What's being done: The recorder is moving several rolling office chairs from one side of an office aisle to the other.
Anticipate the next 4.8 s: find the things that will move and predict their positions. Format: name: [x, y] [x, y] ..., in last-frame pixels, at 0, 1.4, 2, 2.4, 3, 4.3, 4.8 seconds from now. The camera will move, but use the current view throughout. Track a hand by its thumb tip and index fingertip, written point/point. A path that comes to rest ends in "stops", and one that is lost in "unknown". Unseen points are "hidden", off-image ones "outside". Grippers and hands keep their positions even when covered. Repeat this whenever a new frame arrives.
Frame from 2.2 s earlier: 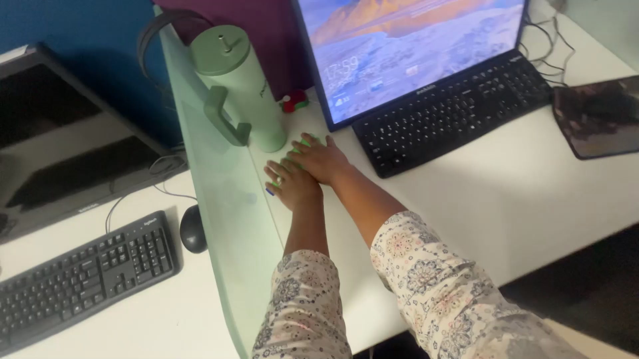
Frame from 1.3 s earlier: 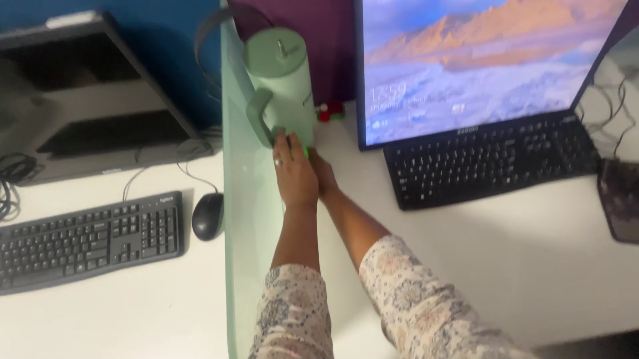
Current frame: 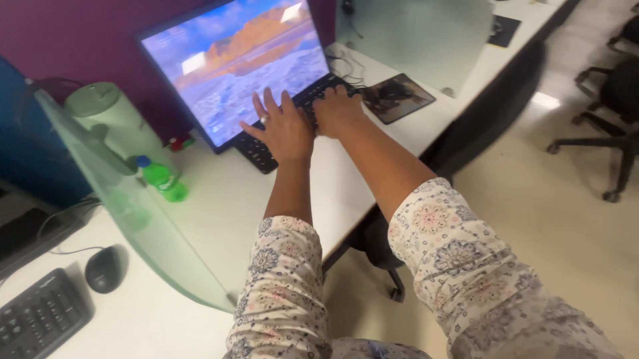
black mesh-back rolling office chair: [469, 130] [410, 196] [401, 198] [390, 187] [384, 207] [369, 211] [372, 210]
left hand: [298, 112]/[283, 94] [372, 186]/[364, 173] [339, 207]/[333, 197] [332, 213]/[321, 202] [320, 243]/[300, 225] [362, 233]/[326, 208] [447, 220]/[422, 179]
right hand: [319, 134]/[318, 106] [378, 180]/[381, 160] [361, 207]/[354, 182] [375, 196]/[367, 163] [375, 221]/[369, 182] [381, 233]/[368, 188] [467, 230]/[468, 176]

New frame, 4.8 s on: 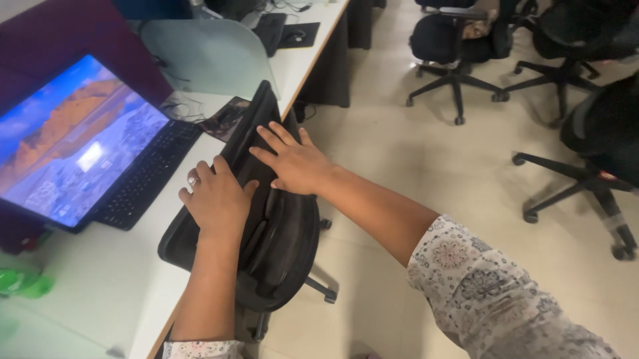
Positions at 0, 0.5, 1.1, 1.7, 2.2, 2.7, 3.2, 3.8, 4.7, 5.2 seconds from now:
black mesh-back rolling office chair: [255, 209] [236, 201] [236, 201] [236, 201] hidden hidden hidden hidden hidden hidden
black mesh-back rolling office chair: [604, 130] [604, 130] [604, 130] [604, 130] [604, 130] [604, 130] outside outside outside outside
left hand: [256, 187]/[217, 164] [331, 172]/[303, 144] [518, 126]/[494, 90] [571, 70]/[570, 22] [592, 28]/outside [631, 1]/outside outside outside outside outside
right hand: [273, 188]/[251, 147] [340, 172]/[326, 133] [529, 133]/[529, 94] [615, 75]/[625, 37] [626, 37]/outside outside outside outside outside outside

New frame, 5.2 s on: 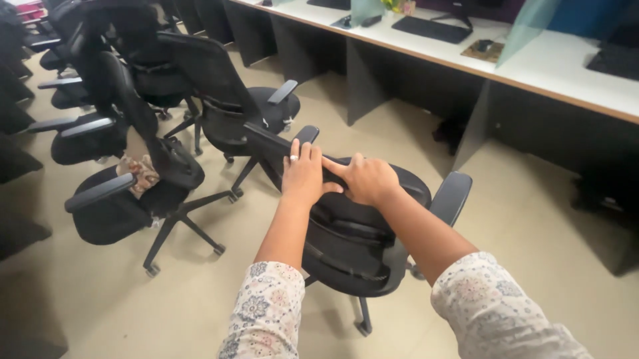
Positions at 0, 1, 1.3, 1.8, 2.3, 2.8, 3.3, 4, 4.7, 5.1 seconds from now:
black mesh-back rolling office chair: [347, 219] [370, 323] outside outside outside outside [551, 301] [538, 237] [549, 207] [562, 188]
left hand: [339, 191]/[317, 152] [318, 278]/[312, 240] [355, 332]/[346, 282] outside/[434, 313] outside/[526, 319] [552, 318]/[563, 276] [566, 250]/[587, 209] [546, 177]/[557, 139] [557, 147]/[563, 109] [578, 124]/[586, 89]
right hand: [343, 186]/[319, 155] [381, 343]/[383, 296] outside/[445, 352] outside outside outside outside [627, 209]/outside [625, 165]/outside outside

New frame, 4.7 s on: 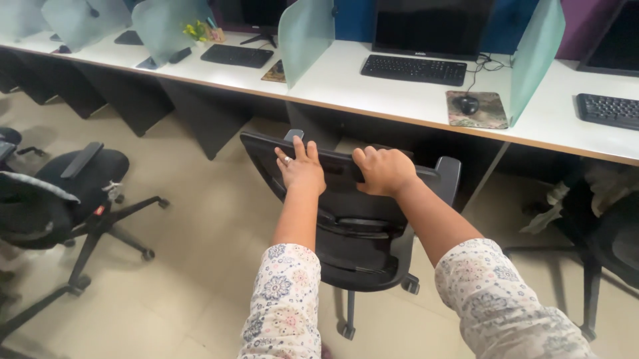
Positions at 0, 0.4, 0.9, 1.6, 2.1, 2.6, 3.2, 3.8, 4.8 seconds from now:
black mesh-back rolling office chair: [354, 217] [363, 185] [377, 156] [392, 132] [396, 125] [397, 119] [395, 119] [394, 116] [401, 116]
left hand: [313, 178]/[309, 140] [332, 148]/[329, 113] [359, 121]/[360, 89] [374, 107]/[374, 74] [382, 102]/[379, 68] [378, 94]/[379, 60] [365, 87]/[361, 60] [355, 86]/[354, 57] [347, 87]/[346, 58]
right hand: [359, 186]/[366, 160] [374, 157]/[379, 132] [400, 124]/[407, 103] [413, 105]/[420, 86] [422, 97]/[424, 76] [427, 87]/[423, 74] [425, 85]/[422, 71] [431, 83]/[429, 67] [413, 95]/[409, 71]

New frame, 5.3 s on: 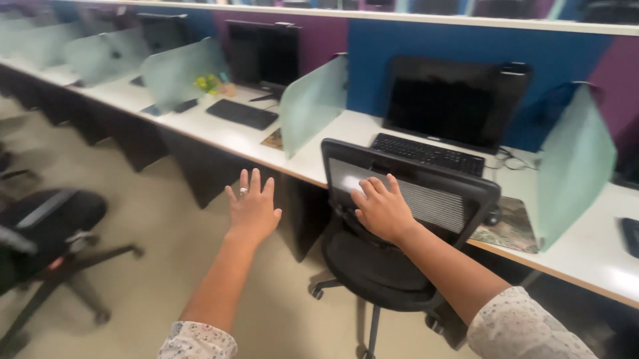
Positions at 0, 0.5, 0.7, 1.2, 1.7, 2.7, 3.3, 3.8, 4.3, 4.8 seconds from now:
left hand: [278, 213]/[270, 178] [199, 264]/[180, 227] [159, 290]/[133, 251] outside outside outside outside outside outside outside
right hand: [359, 212]/[355, 190] [283, 241]/[274, 221] [248, 254]/[236, 231] [65, 344]/[42, 328] outside outside outside outside outside outside

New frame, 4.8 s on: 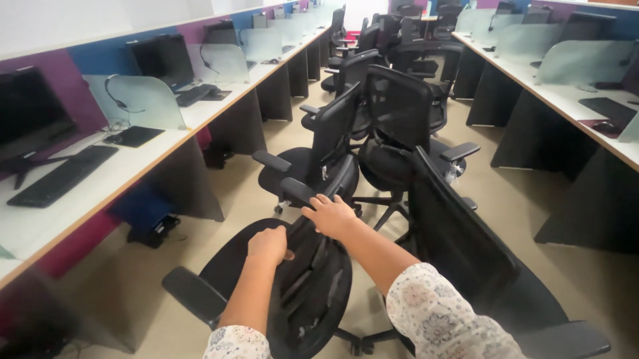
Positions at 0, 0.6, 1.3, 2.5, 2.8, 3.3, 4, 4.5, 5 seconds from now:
black mesh-back rolling office chair with floral cloth: [298, 274] [290, 299] [278, 357] outside outside outside outside outside outside
left hand: [291, 256]/[281, 238] [232, 293]/[228, 272] outside/[198, 338] outside outside unknown
right hand: [318, 231]/[304, 211] [284, 268]/[262, 247] [271, 349]/[255, 322] outside outside outside outside outside outside

